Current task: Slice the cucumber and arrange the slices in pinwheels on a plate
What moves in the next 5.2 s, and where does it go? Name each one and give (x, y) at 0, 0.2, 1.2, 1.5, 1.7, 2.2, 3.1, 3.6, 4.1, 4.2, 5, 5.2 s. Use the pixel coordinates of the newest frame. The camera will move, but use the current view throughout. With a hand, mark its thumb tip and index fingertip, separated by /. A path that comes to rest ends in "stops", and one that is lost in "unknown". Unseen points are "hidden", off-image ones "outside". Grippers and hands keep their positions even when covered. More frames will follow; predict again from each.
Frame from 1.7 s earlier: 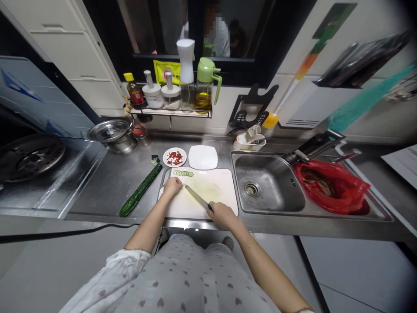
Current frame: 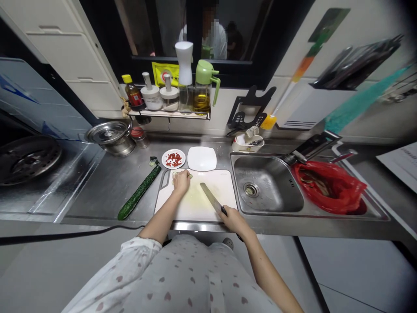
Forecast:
kitchen knife with black handle: (213, 199) (213, 198) (201, 205) (201, 205) (201, 206) (199, 206) (199, 204) (201, 199) (201, 197) (202, 196) (213, 194) (213, 194)
thin cucumber slice: (190, 176) (190, 181) (187, 189) stops
left hand: (190, 175)/(190, 175) (189, 181)/(188, 179) (182, 187)/(184, 187) stops
right hand: (219, 211)/(221, 214) (218, 210)/(221, 213) (207, 215)/(209, 217) (207, 216)/(209, 217) (207, 217)/(208, 218) (205, 217)/(206, 218) (206, 214)/(206, 214) (210, 209)/(210, 207) (213, 205)/(212, 203) (214, 204)/(212, 203) (219, 205)/(221, 209) (218, 206)/(220, 209)

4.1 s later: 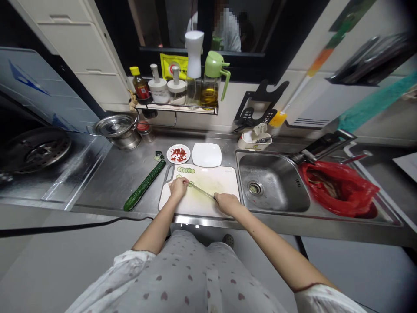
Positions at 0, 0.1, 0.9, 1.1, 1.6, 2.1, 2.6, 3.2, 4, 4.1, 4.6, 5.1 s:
kitchen knife with black handle: (206, 193) (206, 192) (218, 190) (217, 191) (215, 191) (216, 192) (216, 191) (216, 192) (216, 199) (217, 202) (210, 203) (209, 201)
thin cucumber slice: (191, 184) (191, 184) (192, 184) (192, 184) (192, 185) (179, 179) stops
thin cucumber slice: (192, 171) (192, 171) (192, 171) (192, 171) (192, 171) (192, 171) (192, 171) (193, 171) (194, 184) stops
left hand: (186, 182)/(189, 183) (186, 182)/(189, 183) (189, 183)/(189, 182) (189, 183)/(189, 183) (191, 184)/(189, 184) (178, 177)/(177, 178) (177, 177)/(177, 179) (192, 171)/(193, 169) (192, 183)/(193, 181) stops
right hand: (218, 201)/(216, 199) (218, 201)/(216, 199) (223, 202)/(225, 205) (222, 202)/(224, 205) (220, 204)/(223, 207) (221, 204)/(223, 206) (221, 204)/(223, 206) (221, 204)/(223, 206) (222, 211)/(225, 213) (223, 214)/(226, 217) (215, 213)/(218, 215) (214, 212)/(217, 214)

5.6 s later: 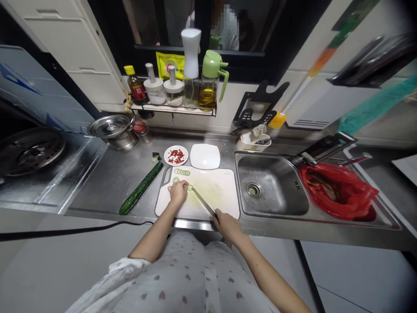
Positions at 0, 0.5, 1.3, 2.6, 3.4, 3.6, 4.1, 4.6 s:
kitchen knife with black handle: (206, 204) (205, 203) (206, 203) (209, 197) (218, 193) stops
thin cucumber slice: (190, 187) (190, 187) (191, 187) (191, 186) (191, 186) (190, 187) (190, 191) (176, 182)
left hand: (186, 186)/(189, 186) (184, 185)/(189, 186) (187, 187)/(188, 185) (187, 187)/(188, 185) (187, 187)/(189, 183) (190, 187)/(190, 185) (190, 190)/(189, 190) (175, 183)/(174, 182)
right hand: (214, 217)/(215, 217) (212, 215)/(213, 214) (214, 215)/(215, 214) (221, 204)/(221, 203) (223, 204)/(226, 205) (221, 203)/(224, 206) stops

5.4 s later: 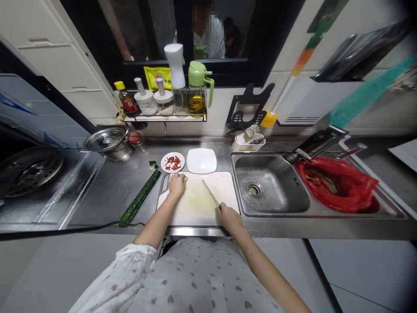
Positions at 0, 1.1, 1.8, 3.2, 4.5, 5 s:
kitchen knife with black handle: (214, 197) (212, 199) (206, 209) (205, 208) (205, 203) (208, 203)
thin cucumber slice: (185, 179) (190, 194) stops
left hand: (185, 179)/(186, 178) (186, 194)/(188, 191) stops
right hand: (218, 208)/(220, 209) (217, 210)/(219, 211) (211, 220)/(214, 221) (210, 217)/(213, 217) (215, 211)/(217, 208) (218, 212)/(220, 210)

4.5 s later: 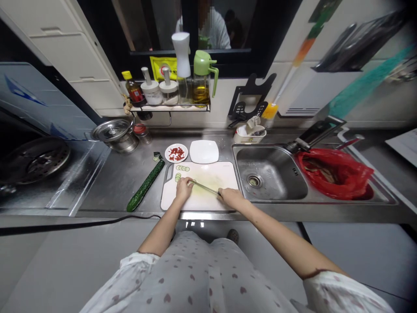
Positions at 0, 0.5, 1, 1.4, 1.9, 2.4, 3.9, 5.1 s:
kitchen knife with black handle: (209, 190) (212, 190) (220, 188) (221, 186) (220, 186) (221, 185) (220, 186) (212, 194)
thin cucumber slice: (194, 182) (194, 182) (194, 181) (195, 182) (179, 181) (179, 177) (177, 181) (177, 181)
thin cucumber slice: (188, 169) (188, 169) (188, 169) (188, 169) (188, 169) (188, 169) (196, 180) (195, 181)
left hand: (192, 183)/(192, 181) (192, 183)/(192, 181) (192, 183)/(192, 181) (194, 182)/(192, 183) (179, 181)/(176, 182) (177, 177)/(177, 175) (193, 180)/(193, 177) (191, 180)/(192, 177)
right hand: (219, 196)/(221, 195) (221, 198)/(223, 196) (226, 197)/(229, 199) (225, 196)/(228, 197) (225, 196)/(228, 198) (225, 196)/(228, 199) (225, 197)/(227, 197) (220, 206)/(221, 205)

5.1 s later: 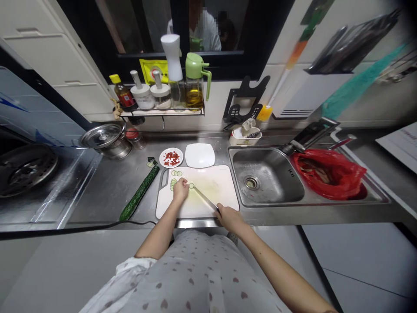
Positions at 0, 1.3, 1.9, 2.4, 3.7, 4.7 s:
kitchen knife with black handle: (208, 200) (206, 196) (207, 195) (215, 191) stops
thin cucumber slice: (191, 186) (191, 185) (192, 185) (191, 186) (173, 189) hidden
left hand: (186, 185)/(187, 182) (186, 185)/(187, 181) (185, 185)/(187, 182) (186, 185)/(188, 182) (171, 190)/(171, 189) (179, 174)/(179, 173)
right hand: (216, 212)/(218, 211) (215, 205)/(215, 203) (219, 200)/(217, 197) (219, 202)/(221, 204) (215, 203)/(219, 204) (219, 205)/(223, 206)

